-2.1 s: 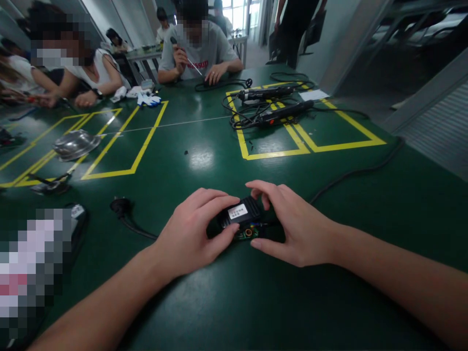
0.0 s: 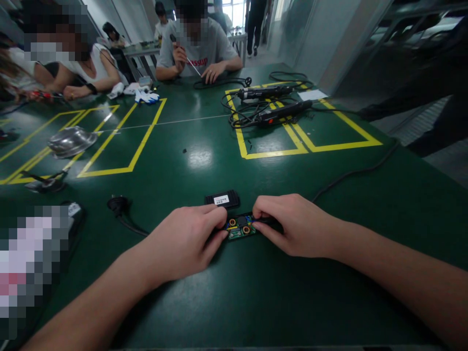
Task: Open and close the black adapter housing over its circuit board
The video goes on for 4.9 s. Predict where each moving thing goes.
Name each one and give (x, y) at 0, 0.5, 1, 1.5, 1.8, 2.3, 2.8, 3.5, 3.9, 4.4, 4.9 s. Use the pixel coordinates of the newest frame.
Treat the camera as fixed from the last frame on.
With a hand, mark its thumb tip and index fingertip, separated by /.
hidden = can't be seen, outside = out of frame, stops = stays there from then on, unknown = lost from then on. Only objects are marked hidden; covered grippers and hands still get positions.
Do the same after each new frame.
black adapter cover with white label: (222, 201) (222, 201) (220, 199) (242, 222) (242, 222) (226, 202) (225, 202) (224, 202) (242, 226) (247, 226) (248, 224)
left hand: (222, 233)/(216, 240) (217, 228)/(216, 235) (219, 207)/(228, 198) (237, 236)/(250, 220) (236, 236)/(249, 221) (221, 211)/(220, 209) (228, 232)/(222, 235) (228, 211)/(234, 200) (243, 237)/(250, 223) (246, 243)/(252, 228) (248, 239)/(253, 220)
right hand: (257, 224)/(260, 227) (260, 217)/(265, 226) (261, 217)/(248, 208) (252, 237)/(247, 219) (250, 233)/(249, 221) (260, 223)/(264, 227) (261, 224)/(266, 229) (262, 221)/(262, 226) (259, 240)/(243, 194) (256, 237)/(250, 225) (255, 239)/(247, 212)

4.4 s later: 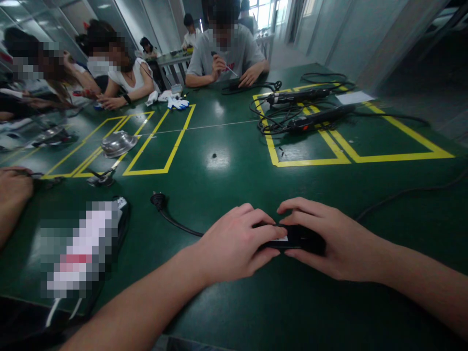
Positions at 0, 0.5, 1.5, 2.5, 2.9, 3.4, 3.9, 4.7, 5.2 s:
black adapter cover with white label: (281, 236) (282, 233) (259, 205) (266, 213) (281, 234) (276, 225) (255, 205) stops
left hand: (279, 253)/(285, 238) (280, 249)/(286, 230) (258, 213)/(257, 209) (264, 222)/(260, 213) (281, 249)/(281, 235) (274, 238)/(279, 224) (255, 235)/(252, 236) (254, 236)/(252, 246) (254, 217)/(257, 216)
right hand: (288, 248)/(282, 234) (288, 250)/(279, 221) (287, 239)/(295, 224) (290, 238)/(294, 214) (291, 250)/(285, 224) (291, 252)/(285, 226) (298, 241)/(302, 244) (304, 237)/(309, 246) (304, 236)/(307, 243)

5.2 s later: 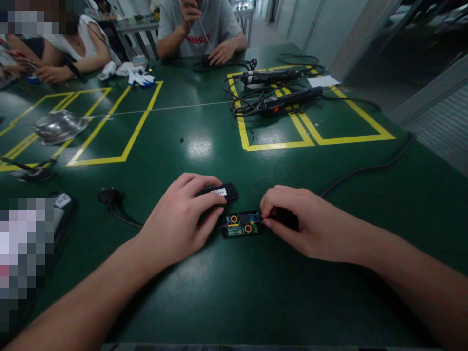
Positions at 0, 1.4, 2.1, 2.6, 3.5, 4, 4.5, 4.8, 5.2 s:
black adapter cover with white label: (219, 194) (229, 196) (225, 192) (225, 192) (245, 220) (243, 223) (229, 197) stops
left hand: (219, 206)/(224, 204) (223, 206)/(222, 201) (223, 222)/(222, 221) (213, 225)/(219, 229) (233, 229)/(244, 206) (232, 235)/(245, 214) (220, 208)/(218, 203) (228, 225)/(222, 222) (230, 231)/(226, 231)
right hand: (268, 220)/(270, 227) (262, 220)/(259, 209) (263, 219)/(262, 221) (266, 216)/(265, 222) (261, 233)/(246, 190) (259, 232)/(255, 221) (263, 220)/(261, 210) (263, 221)/(266, 226) (262, 223)/(270, 225)

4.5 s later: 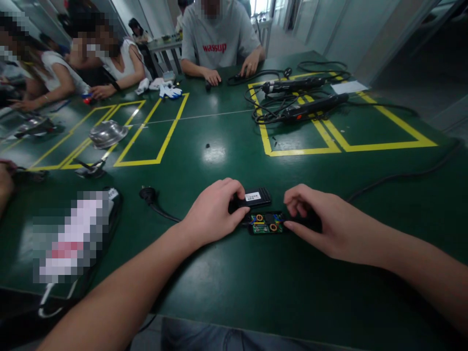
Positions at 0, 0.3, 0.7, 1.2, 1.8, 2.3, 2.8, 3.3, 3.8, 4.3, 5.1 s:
black adapter cover with white label: (253, 198) (255, 199) (255, 199) (255, 199) (256, 199) (273, 222) (269, 224) (266, 213) (256, 198) (256, 196) (254, 193)
left hand: (243, 209)/(242, 203) (253, 224)/(246, 221) (254, 230)/(251, 229) (254, 229)/(250, 232) (252, 207)/(257, 197) (262, 230)/(273, 213) (259, 234)/(270, 221) (258, 223)/(261, 208) (246, 205)/(249, 200) (249, 224)/(247, 224) (243, 203)/(253, 193)
right hand: (287, 222)/(285, 212) (287, 223)/(290, 228) (286, 225)/(294, 228) unknown

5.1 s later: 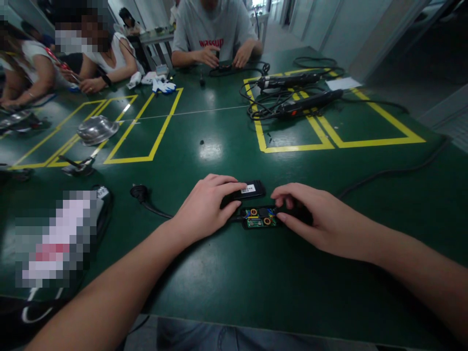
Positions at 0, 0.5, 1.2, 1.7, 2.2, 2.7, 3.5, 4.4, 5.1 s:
black adapter cover with white label: (248, 190) (263, 217) (255, 195) (249, 196) (249, 196) (247, 191) (264, 218) (249, 195) (249, 195)
left hand: (237, 200)/(248, 190) (250, 228)/(265, 214) (244, 208)/(251, 192) (242, 221)/(242, 218) (243, 221)/(243, 226) (240, 203)/(249, 193) (255, 232)/(267, 213) (245, 216)/(245, 216) (244, 218)/(243, 222)
right hand: (281, 214)/(272, 205) (277, 226)/(269, 214) (277, 223)/(269, 195) (283, 218)/(280, 220) (284, 217)/(285, 223) (280, 216)/(276, 214) (275, 230)/(271, 218) (285, 220)/(284, 222) (286, 218)/(289, 222)

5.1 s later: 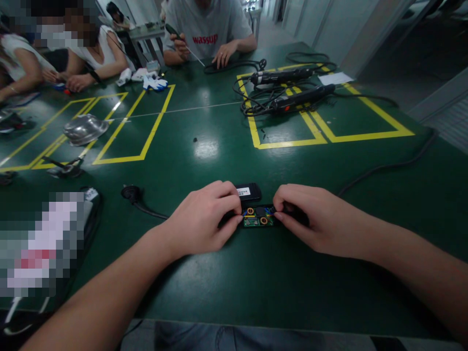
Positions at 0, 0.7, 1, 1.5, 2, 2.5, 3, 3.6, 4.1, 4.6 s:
black adapter cover with white label: (244, 192) (254, 205) (259, 217) (257, 215) (255, 212) (257, 218) stops
left hand: (239, 216)/(237, 220) (248, 215)/(253, 199) (254, 230)/(260, 214) (251, 227)/(255, 213) (249, 226)/(255, 209) (251, 231)/(263, 212) (252, 231)/(263, 214) (255, 232)/(265, 215) (254, 232)/(265, 214) (255, 231)/(262, 211)
right hand: (281, 214)/(283, 218) (275, 215)/(264, 185) (270, 224)/(266, 216) (269, 222)/(264, 213) (272, 230)/(259, 205) (273, 233)/(257, 192) (271, 228)/(265, 218) (271, 229)/(265, 219) (272, 229)/(266, 218) (272, 232)/(263, 212)

